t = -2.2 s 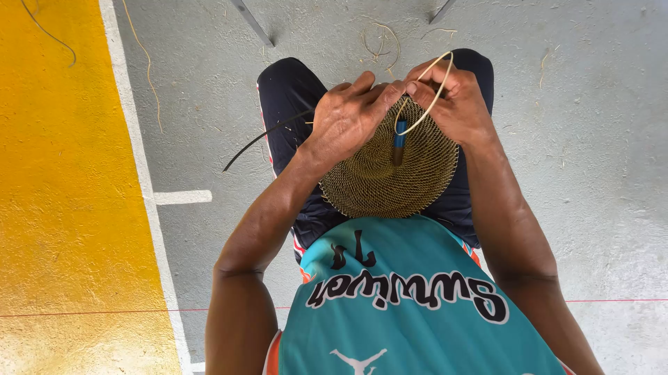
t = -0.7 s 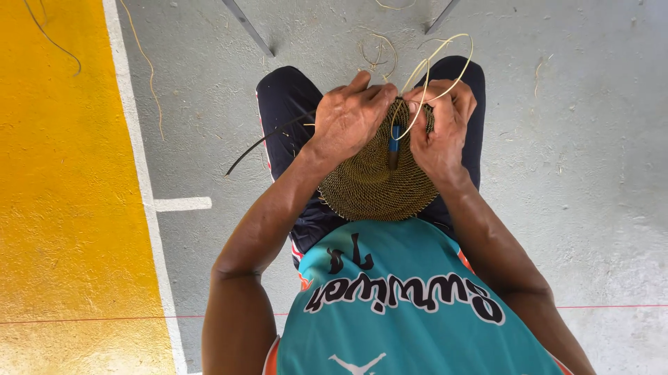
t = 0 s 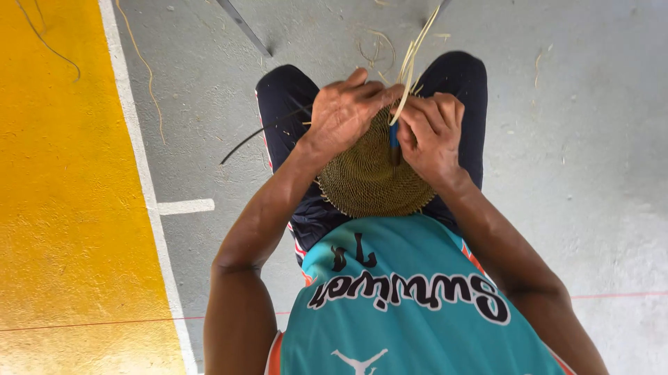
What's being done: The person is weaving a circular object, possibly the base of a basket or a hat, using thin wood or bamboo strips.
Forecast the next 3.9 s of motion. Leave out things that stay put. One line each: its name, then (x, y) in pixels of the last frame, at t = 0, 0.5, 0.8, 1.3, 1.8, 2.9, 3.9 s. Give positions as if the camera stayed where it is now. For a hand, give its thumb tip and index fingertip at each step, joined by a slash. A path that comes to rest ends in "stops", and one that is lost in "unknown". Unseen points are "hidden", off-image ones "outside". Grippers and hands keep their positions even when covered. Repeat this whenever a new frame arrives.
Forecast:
pale bamboo weaving strip: (410, 63) (464, 87) (373, 154) (287, 63) (424, 27) (390, 28) (360, 158)
left hand: (382, 98)/(400, 84) (383, 104)/(402, 80) (373, 98)/(400, 81) (381, 91)/(380, 77) (381, 93)/(394, 73) (384, 83)/(395, 59) (372, 83)/(382, 60)
right hand: (401, 112)/(397, 108) (372, 150)/(372, 125) (351, 191)/(351, 182) (401, 123)/(407, 103) (397, 68)/(403, 67) (393, 88)/(400, 82) (333, 266)/(335, 262)

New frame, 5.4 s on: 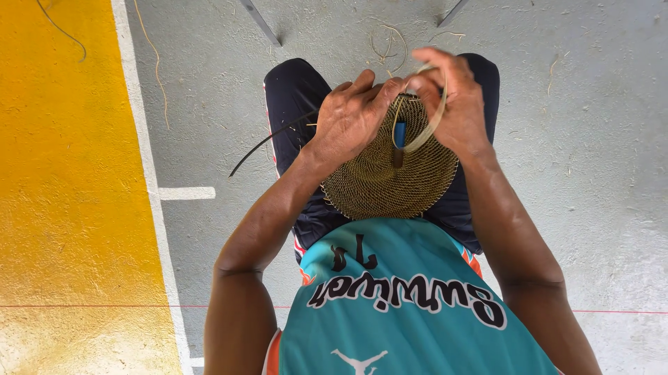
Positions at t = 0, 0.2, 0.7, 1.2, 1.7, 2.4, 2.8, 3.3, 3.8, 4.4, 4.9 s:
pale bamboo weaving strip: (440, 109) (436, 90) (432, 87) (414, 65) (473, 89) (342, 43) (374, 47) (380, 50) (428, 37) (390, 135) (376, 161)
black weaving strip: (273, 134) (273, 134) (275, 131) (276, 122) (275, 122) (268, 109) (265, 124) (275, 154) (278, 133) (277, 129) (277, 136)
left hand: (386, 97)/(400, 75) (389, 95)/(388, 90) (391, 101)/(395, 93) (389, 97)/(408, 82) (394, 106)/(407, 82) (387, 89)/(413, 69) (393, 107)/(398, 86) (389, 108)/(384, 89) (389, 97)/(384, 89) (373, 107)/(373, 102) (378, 100)/(383, 91)
right hand: (405, 86)/(415, 63) (516, 61)/(517, 55) (426, 70)/(425, 69) (403, 115)/(406, 108) (378, 139)/(383, 119) (409, 165)/(422, 128) (415, 106)/(423, 102) (419, 105)/(427, 104) (403, 102)/(410, 100) (386, 95)/(384, 86) (403, 109)/(401, 101)

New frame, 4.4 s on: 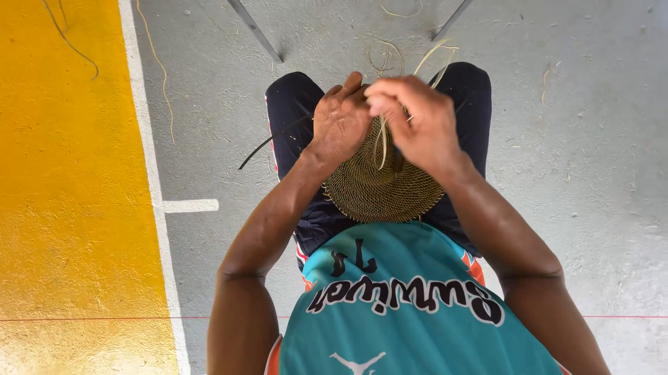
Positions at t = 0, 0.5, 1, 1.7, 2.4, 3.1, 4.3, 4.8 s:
pale bamboo weaving strip: (382, 135) (371, 162) (455, 89) (441, 88) (421, 98) (416, 73) (382, 91) (385, 99)
left hand: (367, 111)/(367, 106) (371, 104)/(376, 95) (374, 101)/(371, 95) (372, 104)/(374, 96) (376, 104)/(377, 94) (378, 100)/(378, 91) (385, 112)/(395, 83) (385, 112)/(395, 82)
right hand: (376, 97)/(374, 89) (395, 111)/(392, 103) (487, 48)/(506, 27) (417, 67)/(422, 62) (400, 86)/(404, 76) (407, 103)/(408, 98) (374, 133)/(371, 125) (375, 129)/(376, 118)

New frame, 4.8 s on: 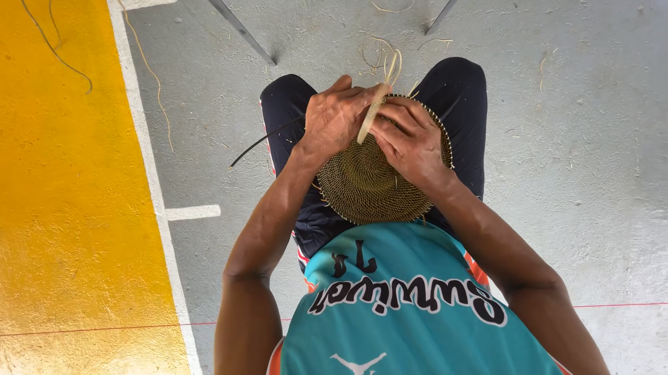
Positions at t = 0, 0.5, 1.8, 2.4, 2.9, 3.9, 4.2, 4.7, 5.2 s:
pale bamboo weaving strip: (378, 99) (311, 186) (356, 41) (358, 159) (392, 106) (400, 103) (386, 76) (388, 106) (385, 114)
black weaving strip: (270, 133) (270, 139) (266, 139) (264, 132) (267, 145) stops
left hand: (379, 112)/(387, 82) (369, 106)/(384, 91) (367, 102)/(382, 85) (361, 95)/(375, 74) (365, 103)/(379, 75) (369, 99)/(368, 88) stops
right hand: (370, 130)/(369, 119) (346, 213)/(339, 211) (397, 93)/(398, 88) (326, 269)/(329, 265) (394, 72)/(382, 68) (378, 93)/(383, 94) (387, 117)/(388, 112) (366, 153)/(364, 131) (350, 181)/(345, 152)

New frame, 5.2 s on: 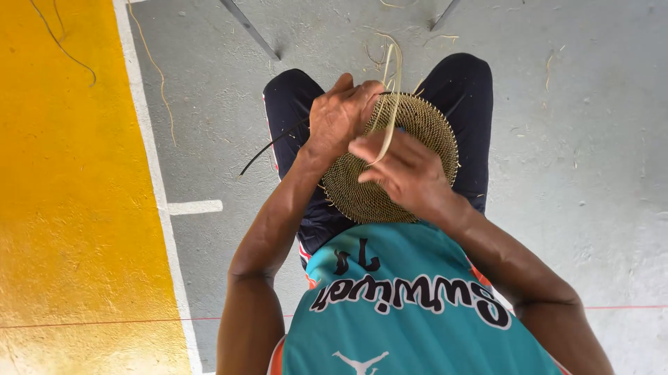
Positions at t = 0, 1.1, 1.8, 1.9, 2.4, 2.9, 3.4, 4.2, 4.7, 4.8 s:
pale bamboo weaving strip: (395, 109) (465, 85) (523, 113) (502, 117) (498, 88) (505, 80) (494, 59) (435, 31) (399, 38) (395, 37)
black weaving strip: (277, 140) (269, 106) (282, 157) (286, 157) (289, 132) (287, 133) (284, 136) (285, 127) stops
left hand: (378, 97)/(376, 87) (391, 100)/(398, 87) (374, 116)/(347, 111) (377, 112)/(355, 109) (396, 102)/(394, 92) (383, 97)/(394, 85) (377, 99)/(390, 82) (386, 97)/(411, 82) (382, 94)/(402, 73) (382, 94)/(401, 72)
right hand: (356, 177)/(352, 147) (412, 102)/(420, 90) (419, 111)/(430, 105) (416, 113)/(427, 105) (419, 106)/(430, 98) (424, 98)/(428, 94) (414, 97)/(417, 93) (412, 60)/(416, 61) (396, 95)/(402, 89) (398, 93)/(401, 88)

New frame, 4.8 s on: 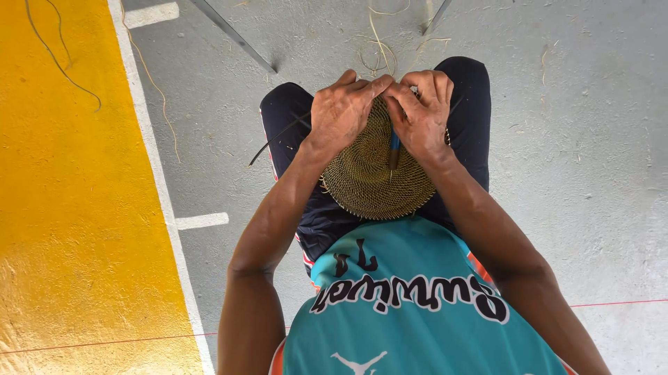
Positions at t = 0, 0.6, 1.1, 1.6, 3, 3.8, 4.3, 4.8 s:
pale bamboo weaving strip: (378, 42) (390, 127) (421, 98) (420, 99) (450, 75) (405, 125) (430, 68) (397, 41)
left hand: (371, 97)/(388, 74) (362, 104)/(372, 96) (367, 97)/(376, 74) (368, 96)/(375, 77) (371, 95)/(369, 87) (373, 98)/(366, 98) (370, 97)/(369, 92) (363, 98)/(382, 77)
right hand: (386, 95)/(388, 90) (392, 72)/(384, 68) (389, 73)/(393, 69) (389, 82)/(390, 78) (364, 147)/(367, 127) (367, 167)/(371, 155) (375, 114)/(382, 105) (389, 82)/(393, 76)

